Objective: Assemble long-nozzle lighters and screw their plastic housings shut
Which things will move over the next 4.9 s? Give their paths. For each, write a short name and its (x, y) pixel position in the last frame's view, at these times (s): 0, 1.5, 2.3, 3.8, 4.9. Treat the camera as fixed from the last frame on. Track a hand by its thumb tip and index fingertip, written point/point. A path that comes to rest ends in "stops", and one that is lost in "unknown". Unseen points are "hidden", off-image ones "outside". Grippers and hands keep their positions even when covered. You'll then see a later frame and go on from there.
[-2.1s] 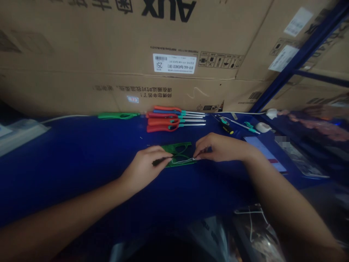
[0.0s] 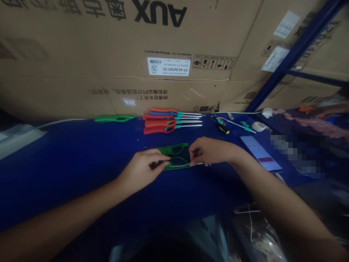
left hand: (168, 163)/(173, 161) (167, 160)/(171, 158) (164, 161)/(168, 162) (167, 172)/(173, 163) (160, 174)/(175, 169)
right hand: (191, 166)/(195, 165) (181, 169)/(180, 166) (181, 167)/(179, 166) (180, 163)/(180, 166) (186, 168)/(183, 168)

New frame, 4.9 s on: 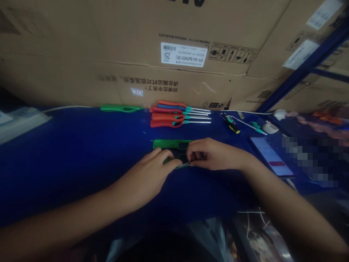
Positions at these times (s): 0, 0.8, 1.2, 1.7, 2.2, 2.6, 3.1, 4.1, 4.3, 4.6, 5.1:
small teal plastic trigger: (230, 119) (230, 119) (230, 119) (230, 119) (230, 119) (230, 119) (230, 119) (232, 115) (233, 114) (234, 112) (205, 139)
left hand: (166, 169)/(182, 165) (166, 171)/(180, 169) (165, 172)/(179, 169) (165, 172)/(179, 169) (165, 172)/(178, 171) (168, 165)/(176, 162) (169, 164)/(178, 162) (171, 158)/(175, 154) stops
right hand: (194, 165)/(191, 165) (194, 162)/(190, 166) (196, 161)/(192, 162) (196, 162)/(192, 163) (196, 162)/(192, 163) (192, 166)/(188, 166) (234, 122)/(227, 116) (230, 124)/(230, 120) (231, 124)/(233, 121) (231, 118)/(227, 113) (213, 136)/(202, 135)

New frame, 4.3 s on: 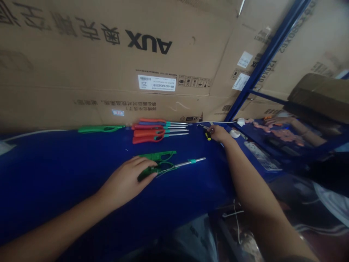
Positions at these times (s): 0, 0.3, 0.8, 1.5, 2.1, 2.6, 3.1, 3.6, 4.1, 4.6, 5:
open green long-nozzle lighter body: (166, 167) (166, 168) (166, 167) (166, 168) (167, 168) (164, 171) (163, 173) (163, 175) (165, 173) stops
small teal plastic trigger: (204, 125) (205, 124) (184, 149) (184, 149) (183, 152) (165, 167) (162, 169) (162, 171) (165, 173) stops
left hand: (156, 173)/(158, 167) (156, 173)/(158, 167) (156, 172)/(158, 167) (156, 172)/(159, 167) (157, 172)/(159, 167) (157, 175)/(158, 168) (157, 176)/(158, 170) (157, 177)/(159, 168) (157, 178)/(166, 170) (153, 180)/(165, 172) (154, 179)/(165, 172)
right hand: (206, 133)/(207, 131) (204, 128)/(200, 125) (190, 146)/(182, 146) (190, 148)/(190, 151) (181, 147)/(184, 147) (173, 166)/(173, 168) (171, 170)/(171, 175) (171, 172)/(172, 176) (167, 173)/(170, 171) (167, 174)/(170, 171) (169, 177)/(171, 172)

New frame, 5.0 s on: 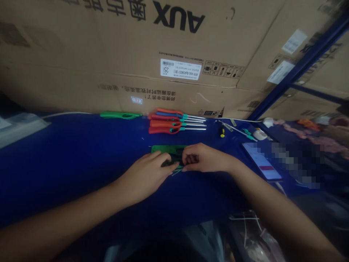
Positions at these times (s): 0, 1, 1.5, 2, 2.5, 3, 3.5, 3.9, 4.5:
right hand: (183, 172)/(186, 167) (186, 168)/(182, 164) (186, 166)/(183, 170) (186, 168)/(184, 169) (186, 167)/(184, 168) (187, 168)/(185, 168) (180, 166)/(183, 165) (180, 169)/(183, 166) (182, 158)/(184, 158)

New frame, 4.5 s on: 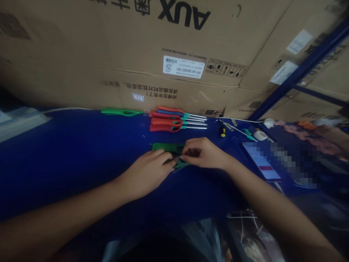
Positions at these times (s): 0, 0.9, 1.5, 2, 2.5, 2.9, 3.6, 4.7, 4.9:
open green long-nozzle lighter body: (181, 164) (181, 163) (179, 162) (173, 165) (174, 165) (175, 163) (177, 161) stops
small silver piezo igniter: hidden (227, 125) (183, 132) (164, 144) (159, 150) (171, 151) (172, 155) stops
left hand: (170, 168)/(176, 162) (164, 165)/(166, 162) (171, 152)/(174, 144) (170, 149)/(167, 148) (165, 142)/(170, 145) (172, 148)/(174, 151) (172, 154)/(171, 155) (174, 158)/(172, 157) (174, 158)/(172, 155)
right hand: (183, 156)/(185, 157) (227, 128)/(227, 127) (186, 136)/(186, 133) (182, 173)/(175, 168) (182, 172)/(177, 172) (179, 163)/(179, 162) (176, 158)/(176, 160) stops

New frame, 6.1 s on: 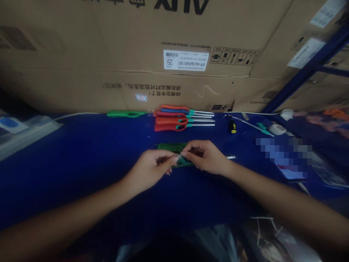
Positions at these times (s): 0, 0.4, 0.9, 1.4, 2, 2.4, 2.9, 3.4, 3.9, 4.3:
open green long-nozzle lighter body: (184, 163) (184, 163) (184, 163) (184, 163) (184, 163) (184, 163) (184, 164) (182, 164) (174, 167) (175, 167)
small silver piezo igniter: (179, 156) (179, 155) (180, 154) (180, 155) (179, 156) (179, 156) (174, 163) (173, 166) (170, 167) (170, 167)
left hand: (180, 159)/(179, 164) (179, 158)/(179, 163) (179, 157)/(178, 164) (179, 158)/(177, 167) (180, 158)/(178, 168) (179, 157)/(180, 162) (171, 167)/(174, 162) (169, 167)/(173, 164) (167, 167)/(170, 166) (166, 167)/(170, 166)
right hand: (179, 156)/(184, 158) (178, 156)/(185, 158) (182, 151)/(183, 154) (181, 154)/(183, 155) (180, 155)/(183, 158) (180, 155)/(183, 157) (181, 154)/(178, 155) (184, 157)/(178, 156) (190, 182)/(172, 167) (191, 178)/(173, 164)

